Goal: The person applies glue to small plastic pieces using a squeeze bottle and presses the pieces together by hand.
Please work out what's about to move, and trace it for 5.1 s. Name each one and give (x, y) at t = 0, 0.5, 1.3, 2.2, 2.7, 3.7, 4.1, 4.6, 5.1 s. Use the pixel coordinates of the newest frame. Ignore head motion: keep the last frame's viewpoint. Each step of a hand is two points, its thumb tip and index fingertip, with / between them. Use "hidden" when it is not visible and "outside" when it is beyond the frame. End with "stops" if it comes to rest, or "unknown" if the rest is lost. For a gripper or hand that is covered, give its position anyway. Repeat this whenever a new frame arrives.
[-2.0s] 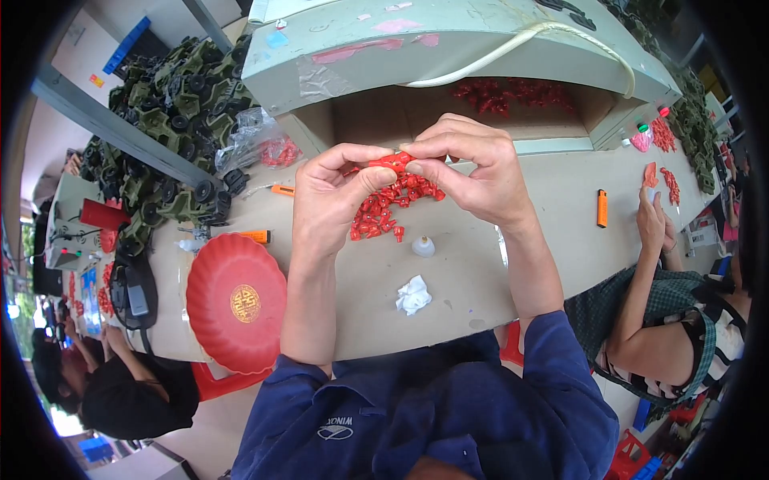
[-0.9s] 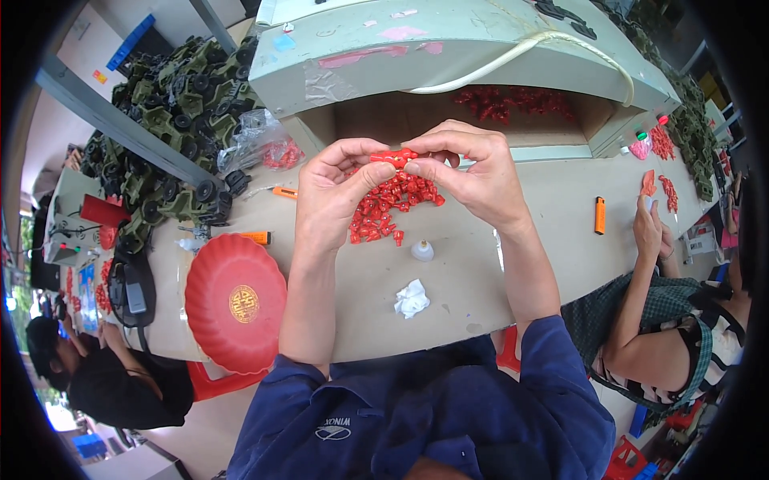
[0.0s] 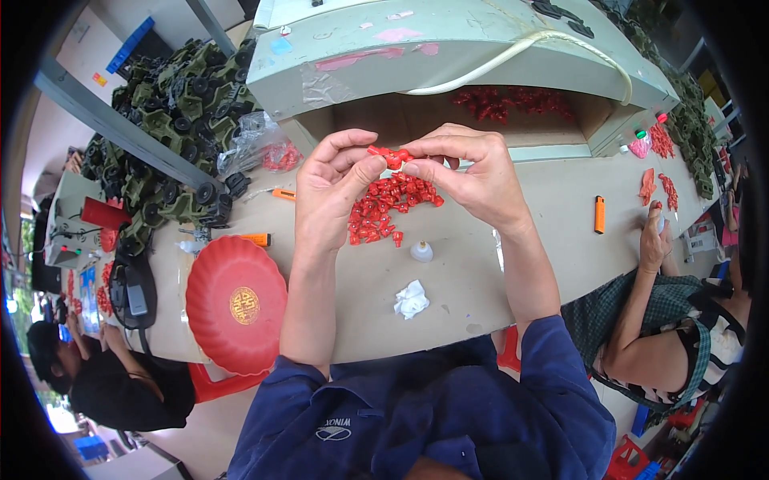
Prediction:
left hand: (379, 160)/(377, 141) (394, 168)/(378, 126) (391, 168)/(381, 130) unknown

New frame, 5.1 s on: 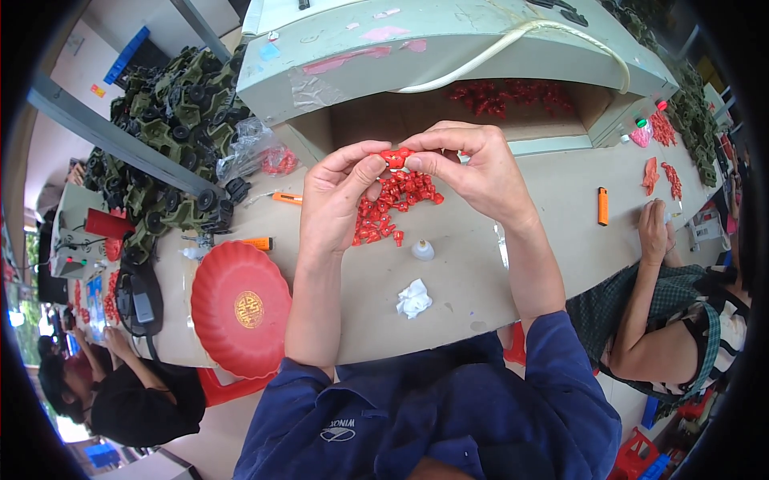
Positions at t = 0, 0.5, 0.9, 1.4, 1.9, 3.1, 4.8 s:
red plastic assembled part: (395, 157) (396, 157) (419, 198) (434, 321) (401, 315) stops
translucent glue squeeze bottle: (423, 250) (423, 250) (423, 250) (423, 250) (423, 250) (457, 315) (450, 316)
left hand: (373, 159)/(383, 143) (375, 158)/(384, 145) (400, 202)/(405, 189) (423, 327)/(426, 311) (401, 325)/(404, 303) (395, 316)/(397, 296) (398, 319)/(401, 293)
right hand: (415, 158)/(407, 146) (414, 152)/(405, 144) (435, 195)/(424, 188) (442, 317)/(435, 311) (438, 274)/(444, 251) (450, 322)/(454, 300) (443, 325)/(443, 307)

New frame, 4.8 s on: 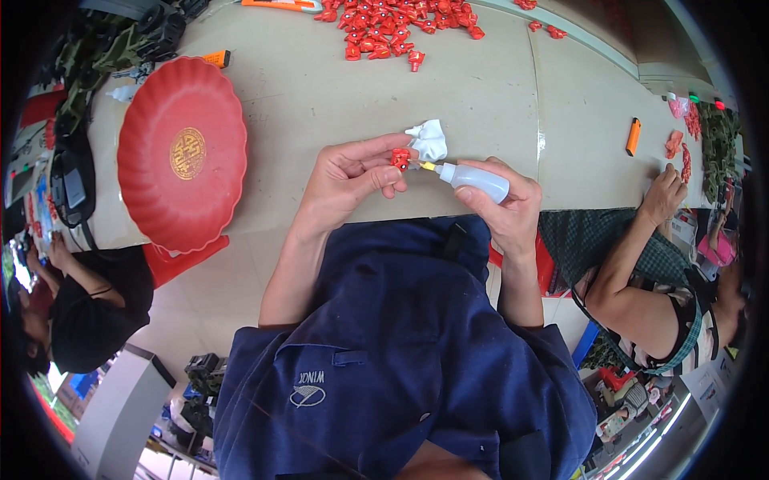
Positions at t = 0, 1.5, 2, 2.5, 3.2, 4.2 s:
red plastic assembled part: (400, 158) (398, 153) (397, 151) (381, 153) (375, 151) (397, 174)
translucent glue squeeze bottle: (476, 181) (500, 172) (479, 112) stops
crumpled white tissue: (427, 139) (427, 139) (427, 139) (418, 140) (437, 141) (447, 140)
left hand: (395, 171)/(405, 135) (396, 166)/(400, 137) (393, 165)/(401, 131) (379, 165)/(382, 134) (369, 164)/(374, 130) (379, 179)/(385, 164)
right hand: (457, 191)/(461, 166) (476, 187)/(487, 155) (474, 125)/(486, 104) (431, 145)/(436, 130) (449, 147)/(451, 126) (454, 162)/(460, 151)

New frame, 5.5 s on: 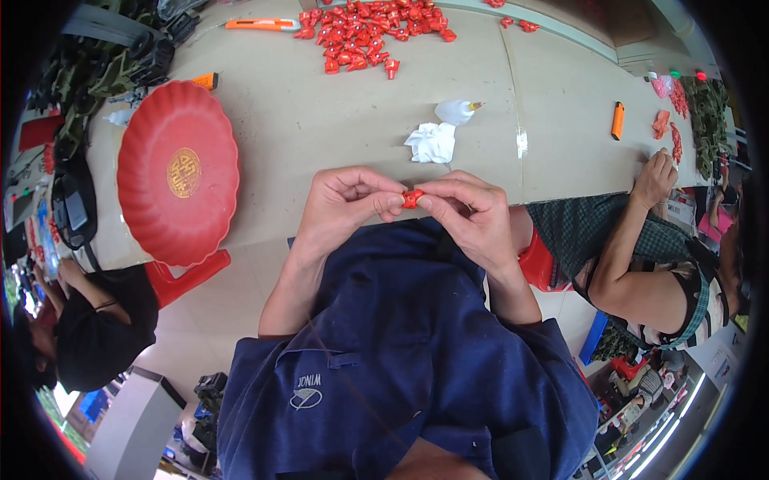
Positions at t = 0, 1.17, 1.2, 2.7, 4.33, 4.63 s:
translucent glue squeeze bottle: (455, 112) (455, 112) (455, 112) (447, 181) stops
small red plastic piece: (392, 67) (389, 69) (392, 70) (374, 154) stops
left hand: (393, 197)/(399, 188) (390, 79)/(382, 65) (391, 77)/(384, 63) (361, 152)/(380, 139) (361, 155)/(371, 141) (359, 158)/(366, 142)
right hand: (424, 202)/(421, 191) (470, 126)/(470, 94) (460, 131)/(461, 98) (428, 195)/(439, 160) (432, 194)/(443, 159) unknown

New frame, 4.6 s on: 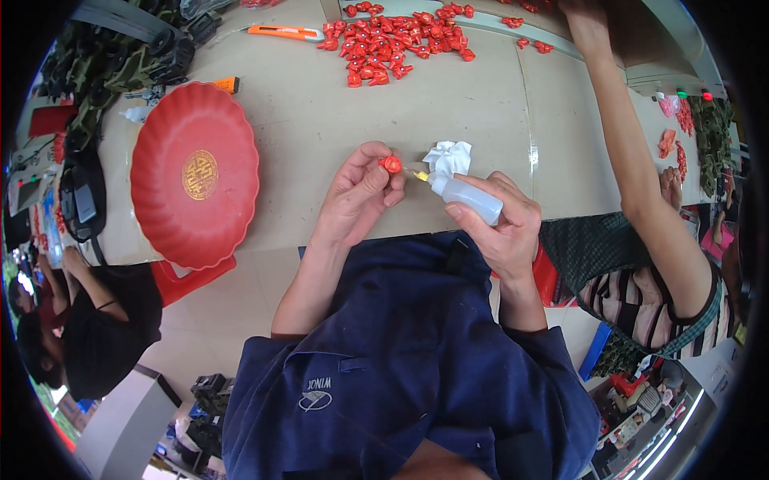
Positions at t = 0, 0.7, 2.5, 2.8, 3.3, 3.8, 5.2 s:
translucent glue squeeze bottle: (467, 197) (463, 200) (432, 104) stops
small red plastic piece: (390, 164) (393, 163) (396, 168) (397, 168) (399, 169) (407, 173) (419, 186)
small red plastic piece: hidden hidden (469, 55) (479, 113) (482, 123) (423, 171) (436, 187)

